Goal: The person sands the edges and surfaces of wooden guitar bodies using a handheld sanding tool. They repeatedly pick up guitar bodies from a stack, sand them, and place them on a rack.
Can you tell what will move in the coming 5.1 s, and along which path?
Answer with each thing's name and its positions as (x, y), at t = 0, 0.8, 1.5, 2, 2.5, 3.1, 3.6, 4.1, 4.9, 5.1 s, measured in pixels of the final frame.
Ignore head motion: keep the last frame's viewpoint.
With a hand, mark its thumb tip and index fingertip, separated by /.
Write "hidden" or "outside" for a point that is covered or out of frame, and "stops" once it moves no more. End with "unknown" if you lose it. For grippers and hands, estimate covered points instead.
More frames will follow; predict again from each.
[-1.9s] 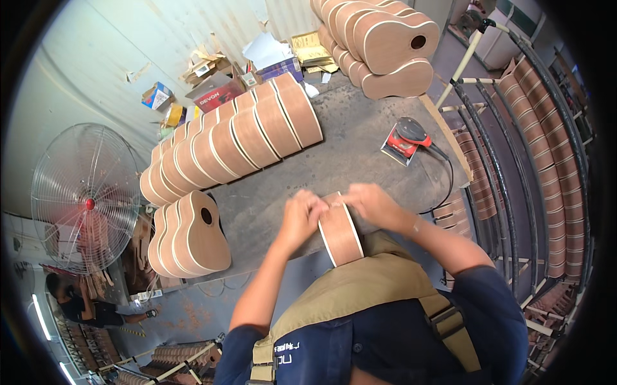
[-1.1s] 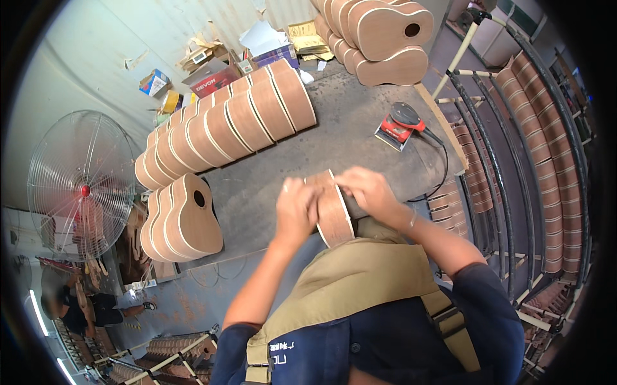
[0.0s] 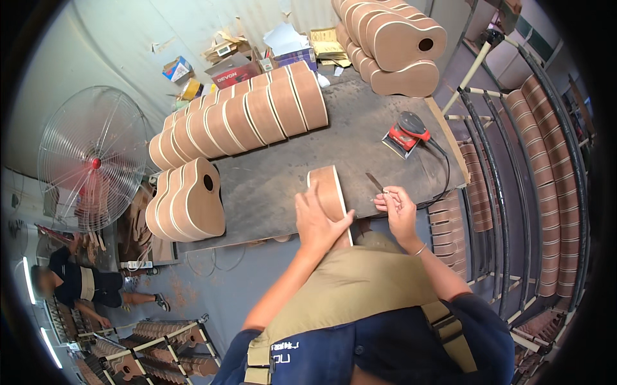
wooden guitar body: (329, 204) (342, 211) (332, 199) (334, 199) (332, 202) (336, 200) (336, 198) (345, 180) (337, 199) (337, 199)
thin metal scraper blade: (376, 183) (364, 179) (319, 187) (334, 225) (326, 166) (335, 184) (363, 228) (417, 198) (338, 150) (323, 154)
left hand: (344, 211)/(309, 183) (350, 240)/(324, 203) (307, 192)/(308, 189) (317, 236)/(325, 225) (315, 168)/(315, 164) (324, 189)/(321, 187) (331, 240)/(342, 220) (331, 197)/(318, 173) (328, 176)/(315, 152) (329, 176)/(316, 152)
right hand: (387, 194)/(384, 190) (362, 192)/(361, 190) (331, 186)/(334, 182) (352, 231)/(341, 227) (340, 165)/(333, 161) (355, 184)/(341, 179) (372, 222)/(367, 220) (415, 217)/(412, 202) (343, 151)/(338, 149) (327, 153)/(323, 152)

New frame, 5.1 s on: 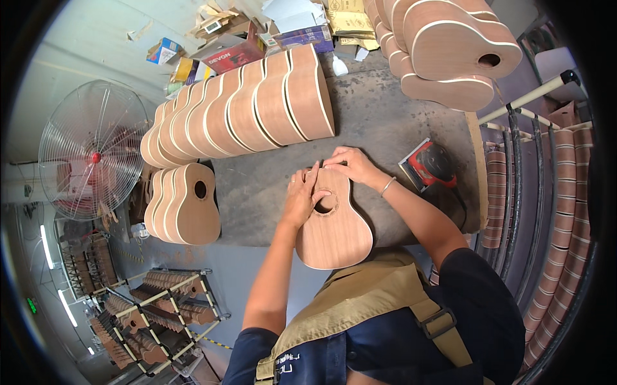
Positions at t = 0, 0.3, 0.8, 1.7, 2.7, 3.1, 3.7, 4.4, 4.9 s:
thin metal scraper blade: (326, 166) (347, 180) (366, 247) (374, 248) (333, 246) (343, 270) (336, 226) (326, 169) (346, 213)
left hand: (329, 194)/(317, 164) (329, 192)/(316, 165) (329, 181)/(317, 159) (316, 222)/(325, 199) (325, 227)/(323, 194) (315, 252)/(310, 217) (289, 216)/(290, 185) (323, 193)/(318, 171) (323, 191)/(317, 170)
right hand: (330, 166)/(327, 163) (348, 183)/(345, 178) (365, 250)/(366, 245) (368, 251)/(369, 247) (333, 253)/(333, 246) (343, 272)/(344, 267) (384, 265)/(386, 263) (334, 169)/(328, 165) (350, 218)/(344, 213)

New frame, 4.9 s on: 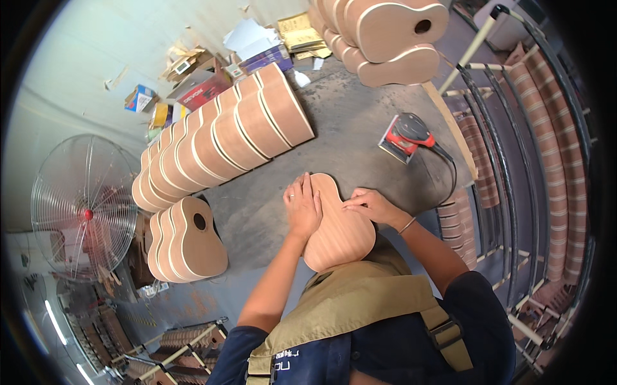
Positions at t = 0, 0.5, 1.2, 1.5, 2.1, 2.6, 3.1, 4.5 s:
wooden guitar body: (335, 225) (331, 222) (340, 205) (342, 205) (335, 210) (335, 209) (335, 206) (407, 119)
thin metal scraper blade: (345, 206) (349, 187) (355, 161) (372, 182) (367, 173) (349, 230) hidden (435, 184)
left hand: (317, 193)/(306, 175) (317, 185)/(305, 170) (327, 243)/(314, 192) (327, 239)/(319, 192) (339, 240)/(321, 200) (337, 232)/(320, 197) (350, 237)/(320, 201) (407, 180)/(378, 133)
right hand: (350, 209)/(344, 207) (337, 286)/(330, 283) (359, 162)/(354, 159) (372, 187)/(369, 184) (370, 176)/(366, 171) (351, 234)/(349, 227) (358, 266)/(357, 262) (422, 184)/(419, 175)

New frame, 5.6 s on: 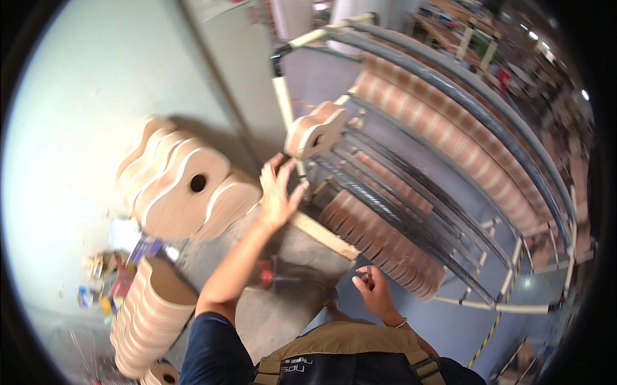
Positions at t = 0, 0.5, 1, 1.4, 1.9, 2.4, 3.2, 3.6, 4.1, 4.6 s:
wooden guitar body: (168, 375) (168, 375) (178, 376) (176, 379) outside (265, 362) (251, 378) stops
thin metal scraper blade: (368, 279) (256, 298) (276, 362) (276, 382) (253, 368) (258, 328) (228, 355) (226, 358) (218, 361) (225, 355)
left hand: (306, 186)/(293, 159) (194, 376)/outside outside outside outside (262, 360)/(247, 358) (217, 354)/(221, 353) (214, 356)/(218, 357) (221, 364)/(214, 355) (221, 359)/(219, 354)
right hand: (354, 279)/(359, 273) (268, 305)/(265, 310) (277, 364)/(275, 364) (278, 384)/(274, 384) (253, 371)/(247, 367) (257, 331)/(256, 330) (227, 356)/(227, 351) (230, 359)/(229, 355) (228, 363)/(228, 359) (230, 354)/(231, 351)

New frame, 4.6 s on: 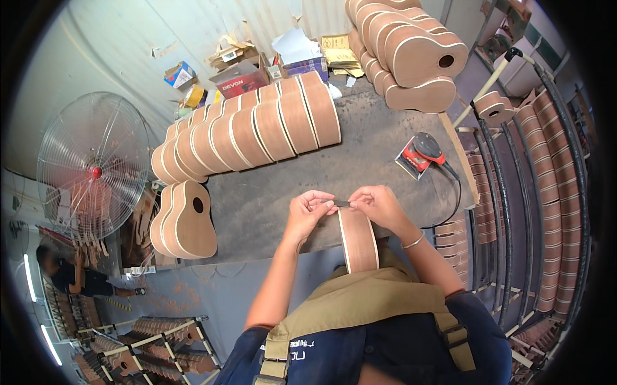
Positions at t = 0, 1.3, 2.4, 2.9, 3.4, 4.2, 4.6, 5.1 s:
wooden guitar body: (359, 241) (357, 239) (353, 238) (357, 238) (358, 239) (356, 226) stops
thin metal scraper blade: (342, 203) (344, 230) (351, 204) (355, 203) (381, 226) (344, 189) (339, 212) (347, 242)
left hand: (333, 204)/(332, 199) (326, 236)/(330, 236) (340, 208)/(341, 208) (343, 210)/(343, 208) (364, 272)/(356, 228) (326, 196)/(324, 190) (329, 213)/(329, 210) (333, 248)/(342, 240)
right hand: (353, 203)/(352, 203) (355, 231)/(350, 228) (364, 204)/(360, 203) (368, 202)/(363, 201) (394, 241)/(390, 236) (349, 190)/(349, 188) (349, 207)/(347, 203) (365, 247)/(356, 242)

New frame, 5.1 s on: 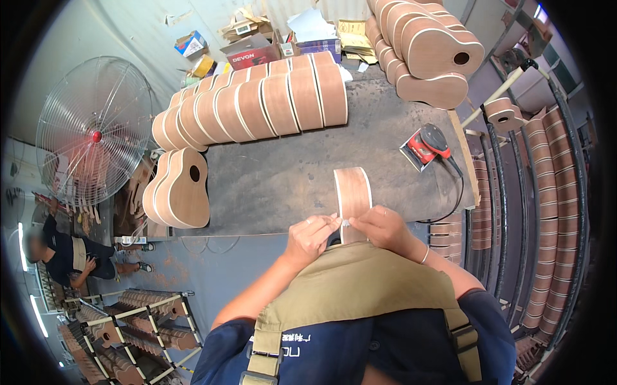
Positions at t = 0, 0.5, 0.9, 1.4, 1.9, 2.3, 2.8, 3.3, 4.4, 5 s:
wooden guitar body: (354, 203) (354, 208) (355, 204) (354, 206) (353, 206) (354, 203) (351, 200) (356, 207) (331, 203) (361, 216)
thin metal scraper blade: (344, 222) (340, 206) (341, 238) (355, 169) (353, 168) (358, 192) (358, 230) (360, 186) (405, 192) hidden
left hand: (329, 227)/(339, 220) (324, 212)/(332, 207) (327, 241)/(336, 234) (342, 174)/(344, 171) (344, 174)/(336, 176) (342, 198)/(345, 195) (342, 239)/(347, 231) (343, 197)/(349, 192) (305, 199)/(296, 191) (367, 238)/(340, 202)
right hand: (362, 229)/(353, 223) (362, 213)/(354, 206) (362, 239)/(353, 235) (375, 176)/(366, 168) (373, 175)/(363, 167) (379, 197)/(368, 191) (377, 236)/(367, 228) (382, 193)/(374, 187) (406, 194)/(406, 192) (380, 201)/(382, 199)

